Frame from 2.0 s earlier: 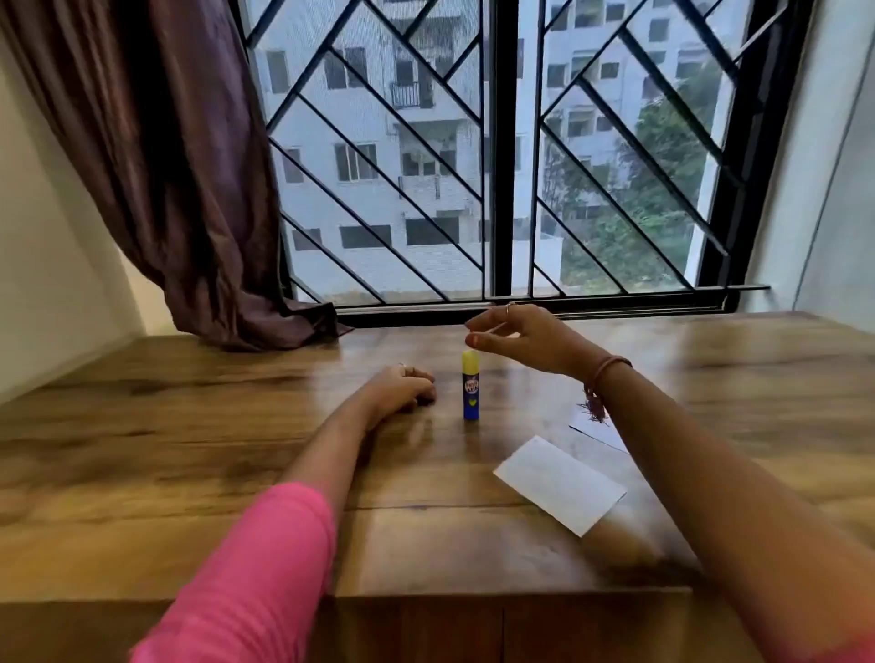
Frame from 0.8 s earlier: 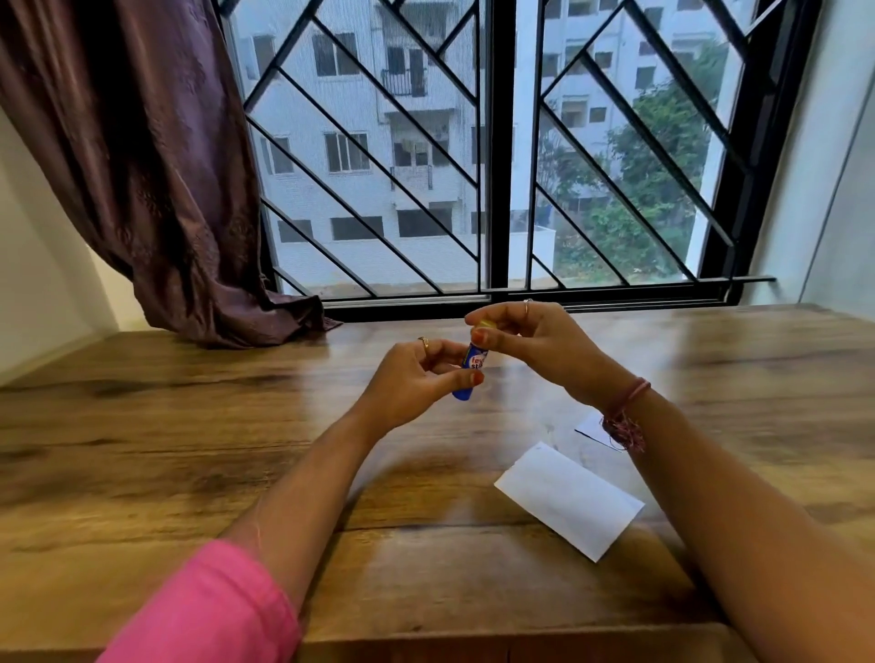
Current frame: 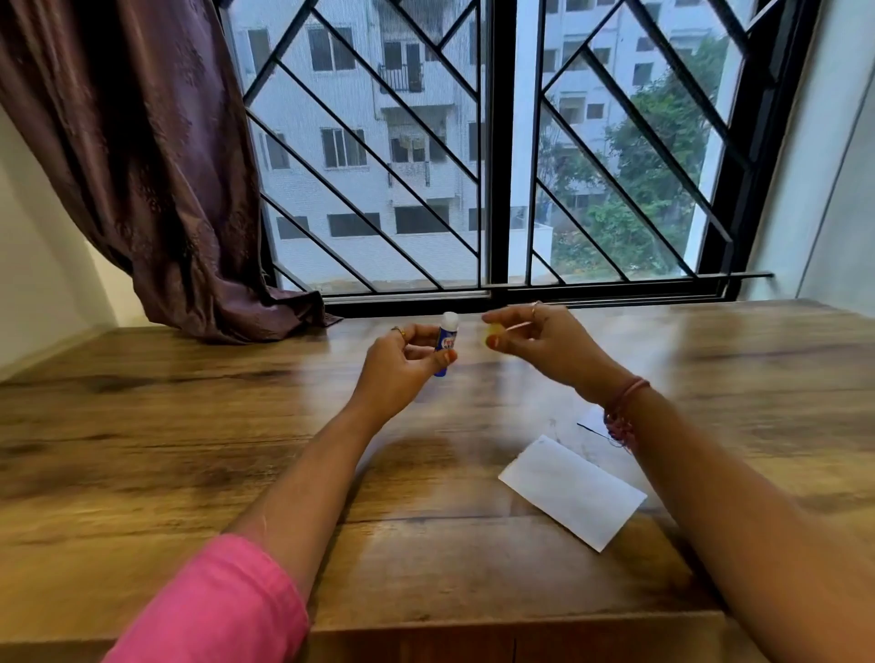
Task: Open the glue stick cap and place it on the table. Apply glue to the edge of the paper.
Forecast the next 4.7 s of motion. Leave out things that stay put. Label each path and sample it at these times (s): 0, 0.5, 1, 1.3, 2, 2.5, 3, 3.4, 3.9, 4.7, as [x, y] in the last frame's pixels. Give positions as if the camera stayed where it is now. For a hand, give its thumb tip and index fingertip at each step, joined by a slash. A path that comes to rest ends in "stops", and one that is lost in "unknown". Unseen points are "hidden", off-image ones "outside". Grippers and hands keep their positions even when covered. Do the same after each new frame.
blue glue stick: [446, 343] [444, 336] [453, 321] [467, 325] [466, 327] [470, 330] [475, 337] [467, 333] stops
yellow glue stick cap: [494, 334] [483, 392] stops
left hand: [454, 351]/[444, 333] [451, 342]/[442, 325] [457, 328]/[454, 316] [474, 336]/[471, 323] [471, 333]/[468, 317] [476, 339]/[475, 327] [481, 343]/[477, 331] [472, 338]/[472, 325] stops
right hand: [490, 341]/[484, 318] [480, 402]/[471, 372] [459, 358]/[461, 338] [493, 353]/[480, 348] [484, 354]/[473, 349] [485, 351]/[469, 350] [499, 338]/[467, 364] [498, 339]/[466, 369] [485, 358]/[467, 360] [487, 356]/[463, 364]

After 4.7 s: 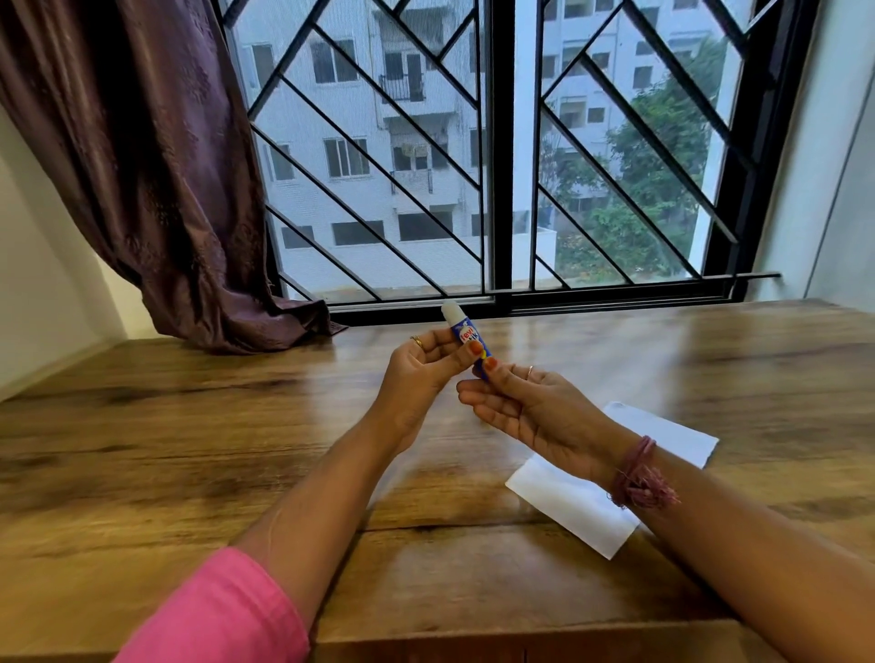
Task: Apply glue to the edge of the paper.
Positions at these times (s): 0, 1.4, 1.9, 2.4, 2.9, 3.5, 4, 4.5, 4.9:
blue glue stick: [469, 339] [598, 389] [585, 440] [572, 443] [570, 463] [567, 462] [569, 458] [571, 456] [585, 430]
white paper piece: [574, 502] [574, 502] [574, 502] [604, 521] [605, 530] [605, 530] [606, 530] [609, 531] [613, 516]
left hand: [475, 350]/[475, 336] [499, 450]/[499, 447] [507, 456]/[495, 447] [529, 473]/[482, 463] [525, 475]/[482, 463] [523, 473]/[484, 465] [494, 469]/[472, 466] outside/[592, 527] [702, 660]/[582, 585]
right hand: [491, 363]/[467, 371] [596, 382]/[582, 391] [563, 444]/[557, 453] [558, 453]/[548, 461] [551, 479]/[545, 483] [548, 476]/[544, 479] [547, 474]/[546, 480] [542, 472]/[554, 486] [566, 430]/[560, 442]

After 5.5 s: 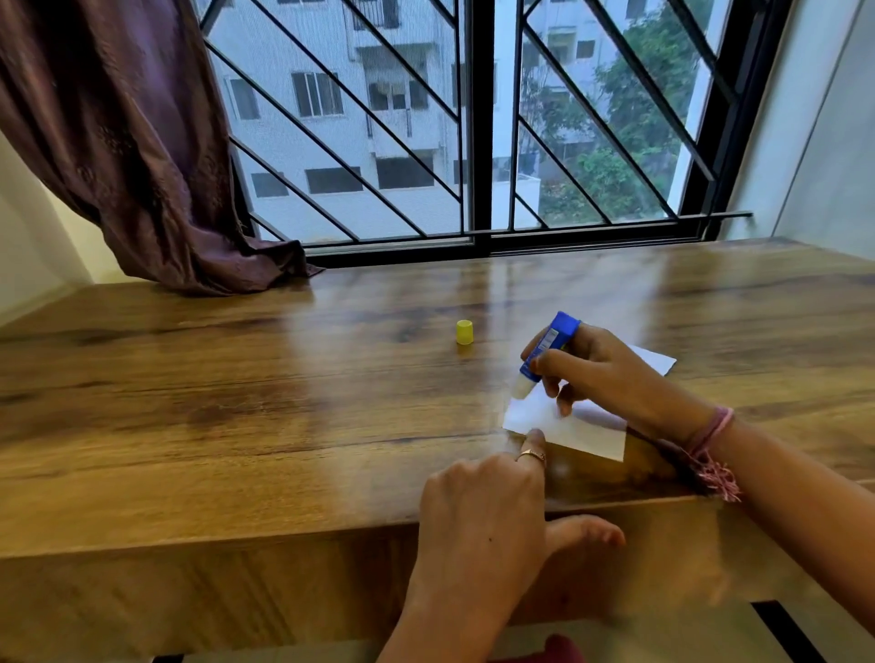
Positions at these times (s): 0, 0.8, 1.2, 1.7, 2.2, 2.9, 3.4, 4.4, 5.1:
blue glue stick: [545, 353] [533, 358] [533, 358] [537, 350] [538, 351] [544, 347] [568, 320] [558, 328] [597, 349]
white paper piece: [567, 424] [567, 424] [567, 424] [567, 424] [567, 424] [567, 424] [567, 424] [565, 411] [553, 435]
left hand: [637, 525]/[553, 393] [624, 517]/[545, 398] [621, 512]/[542, 398] [621, 511]/[542, 397] [623, 512]/[543, 397] [622, 515]/[541, 398] [621, 514]/[542, 400] [621, 514]/[543, 411] [547, 433]/[504, 415]
right hand: [531, 358]/[522, 358] [515, 371]/[522, 375] [517, 373]/[525, 374] [521, 360]/[531, 359] [523, 363]/[530, 362] [527, 358]/[536, 357] [548, 328]/[546, 327] [543, 338]/[549, 336] [579, 355]/[569, 351]

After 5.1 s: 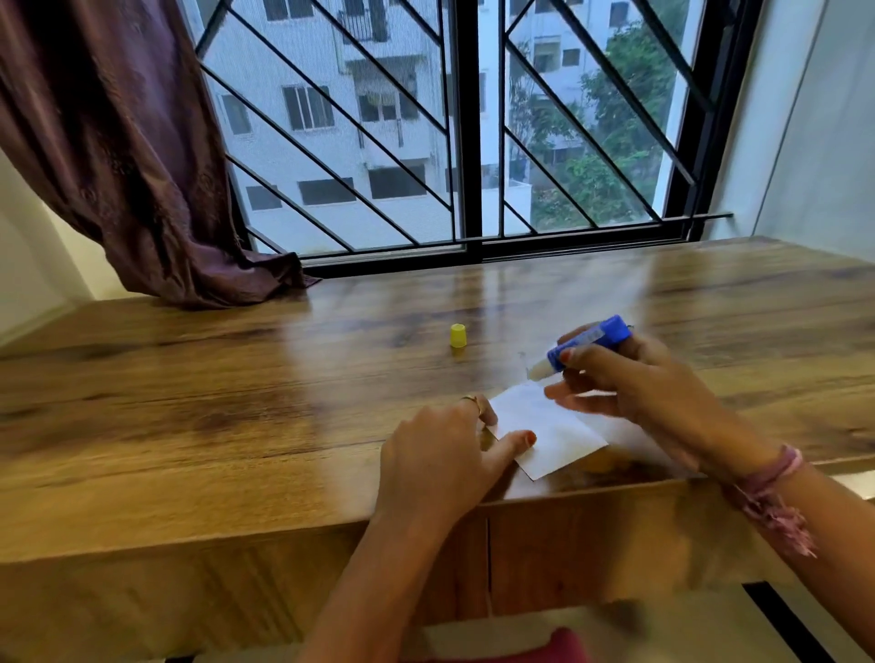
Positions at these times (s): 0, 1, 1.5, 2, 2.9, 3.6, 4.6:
blue glue stick: [580, 346] [585, 359] [581, 372] [581, 364] [584, 372] [590, 394] [593, 405]
white paper piece: [543, 429] [524, 431] stops
left hand: [536, 427]/[496, 412] [501, 419]/[512, 404] stops
right hand: [564, 353]/[554, 349] [575, 358]/[574, 361] [571, 371]/[572, 374] [571, 367]/[573, 369] [574, 370]/[581, 376] [570, 394]/[579, 398] [588, 404]/[589, 408]

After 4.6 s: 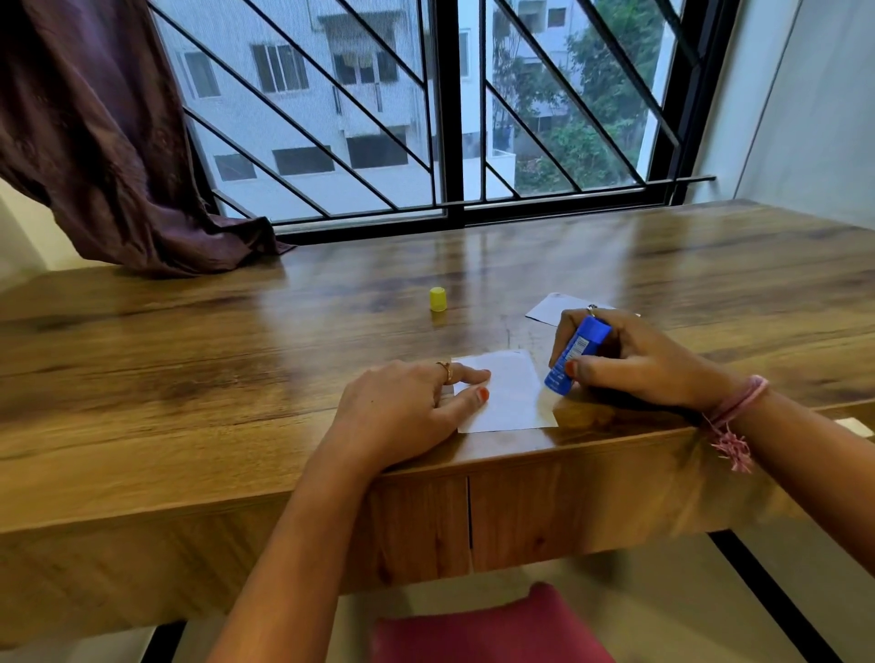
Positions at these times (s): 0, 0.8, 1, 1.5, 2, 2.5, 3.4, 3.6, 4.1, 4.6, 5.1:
blue glue stick: [573, 361] [570, 352] [572, 351] [565, 340] [559, 331] [566, 337] [594, 330] [598, 326] [567, 315] [564, 324] [557, 330]
white paper piece: [503, 392] [503, 392] [503, 392] [503, 392] [503, 392] [503, 392] [495, 381] [498, 379] [491, 369] stops
left hand: [483, 379]/[490, 363] [481, 379]/[488, 364] [480, 380]/[488, 362] [481, 379]/[490, 363] [481, 379]/[489, 361] [482, 379]/[489, 363] [462, 373]/[488, 360] [467, 390]/[498, 382] [478, 391]/[503, 369] [474, 384]/[499, 367] [473, 382]/[499, 369]
right hand: [568, 360]/[569, 365] [563, 354]/[564, 357] [564, 354]/[562, 356] [551, 345]/[553, 344] [545, 336]/[550, 334] [555, 338]/[559, 341] [576, 332]/[568, 326] [579, 330]/[570, 324] [551, 313]/[553, 319] [545, 323]/[556, 331] [539, 331]/[551, 348]

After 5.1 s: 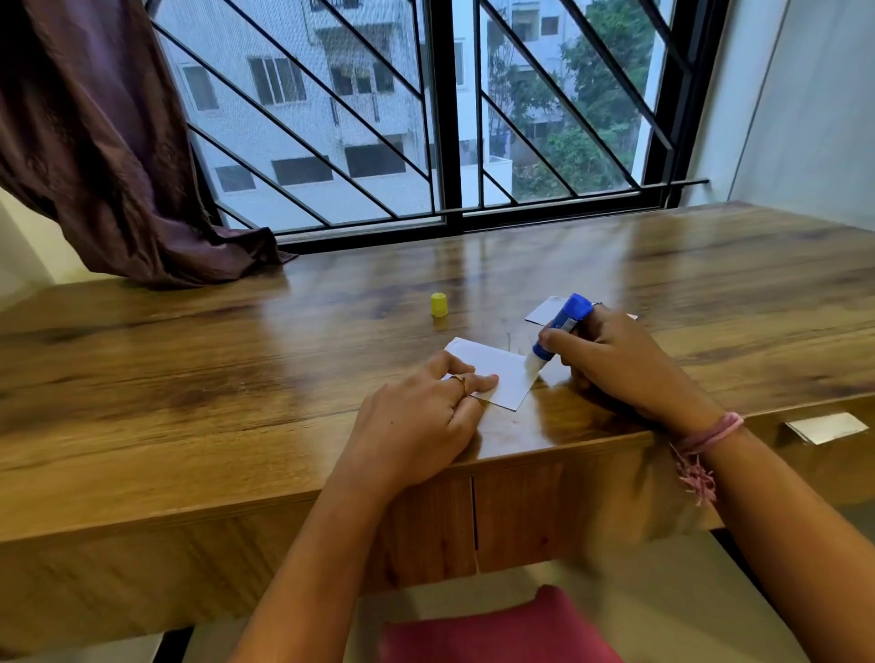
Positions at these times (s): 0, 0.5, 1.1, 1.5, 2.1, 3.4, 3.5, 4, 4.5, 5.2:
blue glue stick: [556, 332] [556, 335] [549, 345] [551, 340] [542, 348] [531, 357] [540, 359] [597, 303] [595, 306] [590, 311]
left hand: [476, 385]/[501, 372] [472, 387]/[501, 370] [473, 387]/[501, 372] [473, 385]/[500, 373] [473, 385]/[500, 371] [472, 386]/[499, 370] [474, 385]/[501, 370] [485, 376]/[503, 354] [441, 396]/[483, 383] [485, 352]/[457, 391]
right hand: [539, 333]/[551, 350] [538, 338]/[536, 346] [527, 351]/[527, 361] [529, 346]/[525, 356] [519, 354]/[519, 358] [517, 368]/[506, 361] [524, 368]/[512, 363] [585, 297]/[578, 307] [584, 298]/[580, 307] [577, 304]/[574, 312]

